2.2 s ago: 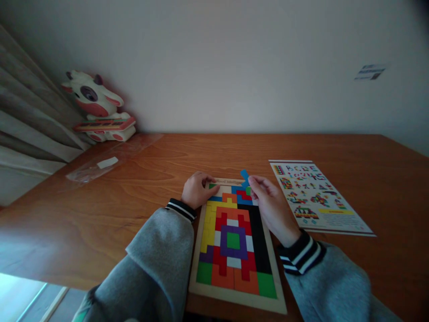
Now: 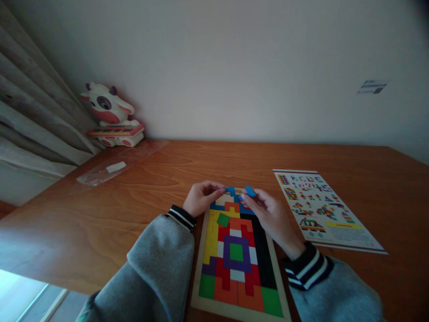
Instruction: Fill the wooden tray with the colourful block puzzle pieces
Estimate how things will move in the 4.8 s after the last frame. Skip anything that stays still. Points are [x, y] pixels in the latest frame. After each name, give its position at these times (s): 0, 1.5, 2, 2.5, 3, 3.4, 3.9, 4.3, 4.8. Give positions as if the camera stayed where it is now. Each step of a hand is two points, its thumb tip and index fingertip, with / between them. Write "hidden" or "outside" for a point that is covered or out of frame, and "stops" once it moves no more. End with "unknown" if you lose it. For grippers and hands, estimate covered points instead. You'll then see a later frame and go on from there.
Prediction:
blue zigzag puzzle piece: [249, 191] [216, 183] [219, 186] [224, 186] [230, 188] [232, 186] [234, 185] [234, 185] [216, 189]
left hand: [226, 191]/[224, 189] [212, 181]/[212, 180] [215, 184]/[214, 182] [220, 188]/[218, 186] [220, 195]/[223, 191] [220, 196]/[222, 192] [220, 196]/[222, 194] [224, 196]/[226, 194] [219, 192]/[223, 186]
right hand: [244, 197]/[242, 195] [221, 194]/[218, 193] [220, 192]/[221, 191] [228, 187]/[225, 181] [235, 191]/[232, 186] [236, 190]/[234, 185] [236, 190]/[235, 184] [237, 188]/[236, 182] [231, 194]/[227, 192]

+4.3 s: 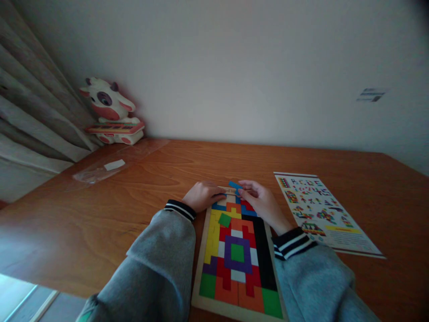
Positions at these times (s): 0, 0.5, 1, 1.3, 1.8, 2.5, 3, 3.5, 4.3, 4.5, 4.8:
blue zigzag puzzle piece: [236, 187] [218, 190] [217, 190] [215, 183] [221, 185] [225, 193] [222, 195] [235, 184] [235, 185] [236, 185] [225, 191]
blue L-shaped puzzle piece: [219, 207] [219, 207] [219, 207] [219, 207] [219, 207] [219, 207] [219, 207] [219, 204] [220, 208] [220, 199] [222, 198]
left hand: [226, 198]/[228, 195] [221, 193]/[225, 188] [220, 191]/[225, 185] [218, 184]/[217, 177] [219, 183]/[213, 182] [221, 193]/[219, 190] [218, 197]/[220, 194] [217, 203]/[218, 197] [219, 207]/[216, 201] [219, 198]/[216, 195] [221, 194]/[222, 187]
right hand: [239, 190]/[238, 184] [233, 196]/[229, 193] [235, 191]/[234, 190] [258, 177]/[256, 174] [235, 188]/[233, 185] [230, 195]/[226, 193] [228, 199]/[222, 198] [242, 183]/[239, 184] [241, 184]/[239, 184] [243, 183]/[240, 184] [234, 190]/[230, 189]

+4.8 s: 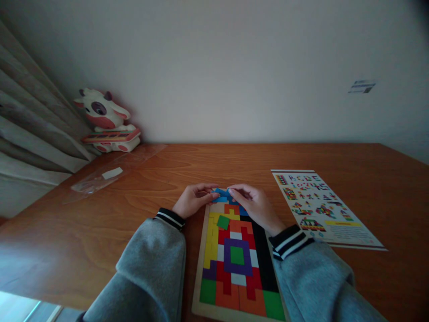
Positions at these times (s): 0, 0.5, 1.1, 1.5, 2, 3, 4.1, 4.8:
blue zigzag puzzle piece: [222, 192] [213, 184] [214, 186] [211, 184] [207, 190] [196, 194] hidden [189, 195]
blue L-shaped puzzle piece: [220, 199] [215, 192] [217, 194] [214, 193] [206, 199] hidden [221, 199] [221, 199]
orange puzzle piece: [231, 208] [231, 207] [230, 205] [242, 192] [243, 192] [246, 189] [220, 204] [225, 205]
blue stepped puzzle piece: [230, 200] [228, 200] [231, 199] [231, 199] [231, 199] [231, 199] hidden [239, 201]
left hand: [218, 196]/[220, 188] [216, 187]/[214, 188] [217, 189]/[215, 190] [213, 187]/[213, 190] [208, 193]/[209, 197] [206, 193]/[210, 187] [206, 205]/[219, 199] [208, 213]/[226, 207]
right hand: [231, 191]/[228, 191] [224, 202]/[228, 196] [228, 199]/[228, 202] [242, 184]/[241, 188] [243, 186]/[242, 185] [242, 187]/[239, 186] [225, 211]/[222, 213] [236, 205]/[232, 198]

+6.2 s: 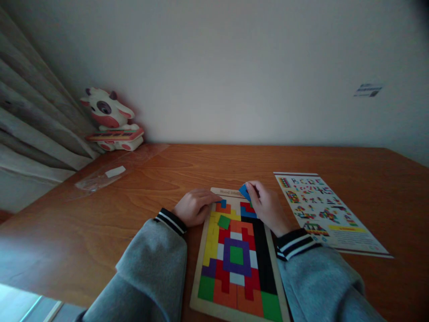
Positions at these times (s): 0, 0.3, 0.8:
left hand: [208, 206]/[224, 201] [199, 199]/[211, 193] [204, 203]/[208, 194]

